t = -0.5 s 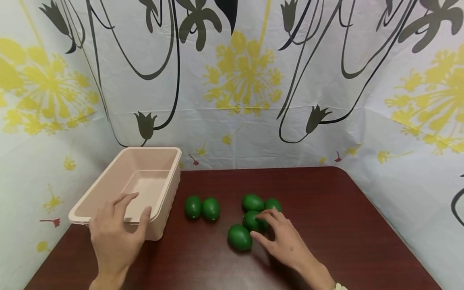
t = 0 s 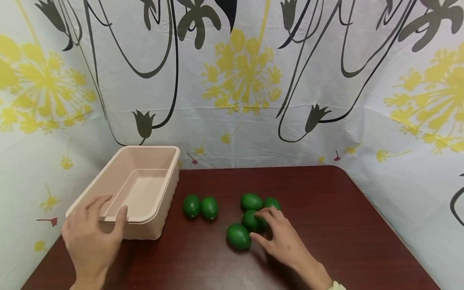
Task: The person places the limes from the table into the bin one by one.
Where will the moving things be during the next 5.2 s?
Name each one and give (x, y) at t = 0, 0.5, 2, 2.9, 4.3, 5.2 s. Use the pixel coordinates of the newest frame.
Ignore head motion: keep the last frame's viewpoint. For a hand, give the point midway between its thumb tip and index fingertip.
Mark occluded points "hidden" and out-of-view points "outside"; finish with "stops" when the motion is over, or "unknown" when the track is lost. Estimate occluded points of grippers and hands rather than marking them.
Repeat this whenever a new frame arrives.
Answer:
green lime: (254, 221) (254, 221) (254, 221) (254, 222) (253, 216) (244, 211)
left hand: (121, 202) (109, 204) (90, 203) stops
right hand: (256, 226) (256, 224) (257, 224) (256, 224) (254, 216) (245, 211)

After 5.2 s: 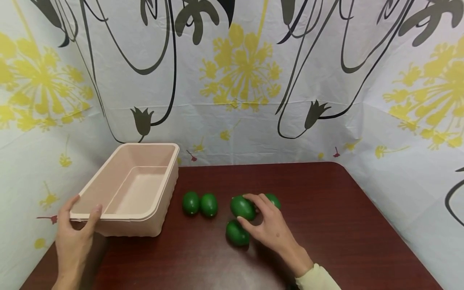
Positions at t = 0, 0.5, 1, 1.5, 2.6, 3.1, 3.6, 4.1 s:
green lime: (244, 208) (237, 204) (231, 204) (224, 203) (215, 201) (209, 200) (203, 200) (200, 200)
right hand: (244, 208) (238, 205) (232, 205) (225, 204) (217, 201) (210, 200) (206, 201) (203, 200)

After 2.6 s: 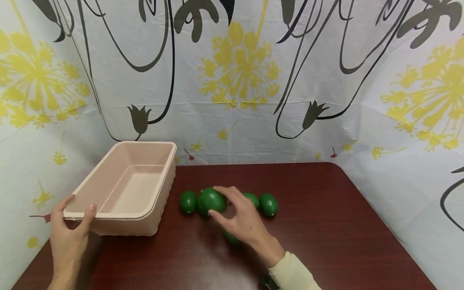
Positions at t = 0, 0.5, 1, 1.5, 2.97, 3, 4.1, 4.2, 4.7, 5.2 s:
green lime: (213, 201) (206, 199) (201, 199) (198, 200) (193, 200) (193, 200) (184, 195) (183, 195) (179, 197) (174, 198)
right hand: (215, 201) (208, 199) (203, 200) (200, 199) (195, 201) (195, 201) (188, 195) (188, 195) (184, 195) (178, 198)

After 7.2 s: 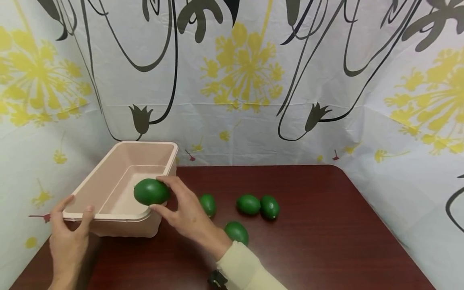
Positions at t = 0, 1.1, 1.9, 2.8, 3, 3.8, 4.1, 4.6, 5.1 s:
green lime: (152, 192) (140, 196) (125, 211) stops
right hand: (157, 193) (145, 196) (143, 198) (160, 193) (163, 192) (175, 193) (177, 195) (178, 197) (179, 200)

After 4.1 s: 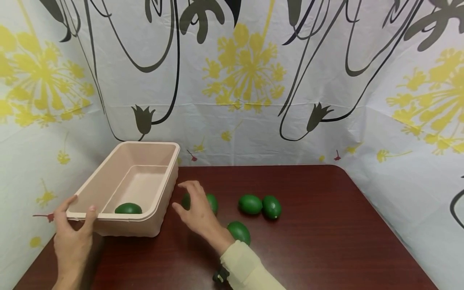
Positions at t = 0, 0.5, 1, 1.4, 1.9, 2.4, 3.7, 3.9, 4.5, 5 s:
green lime: (190, 202) (190, 202) (190, 202) (190, 202) (190, 202) (191, 204) (190, 197) (189, 196) (188, 191) (186, 187)
right hand: (180, 194) (180, 197) (181, 199) (183, 201) (189, 205) (191, 205) (189, 196) (188, 195) (188, 190) (187, 187)

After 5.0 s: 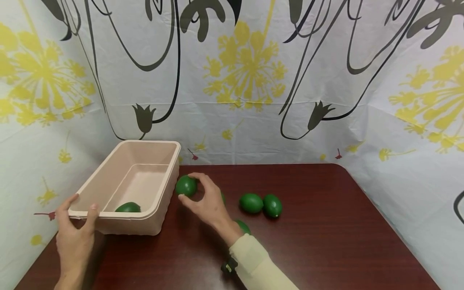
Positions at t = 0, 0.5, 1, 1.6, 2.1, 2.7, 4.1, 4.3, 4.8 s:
green lime: (186, 186) (186, 182) (181, 181) (172, 182) (167, 183) (160, 185) (148, 193) (148, 192) (137, 204)
right hand: (188, 186) (187, 182) (182, 181) (174, 182) (169, 184) (161, 186) (149, 193) stops

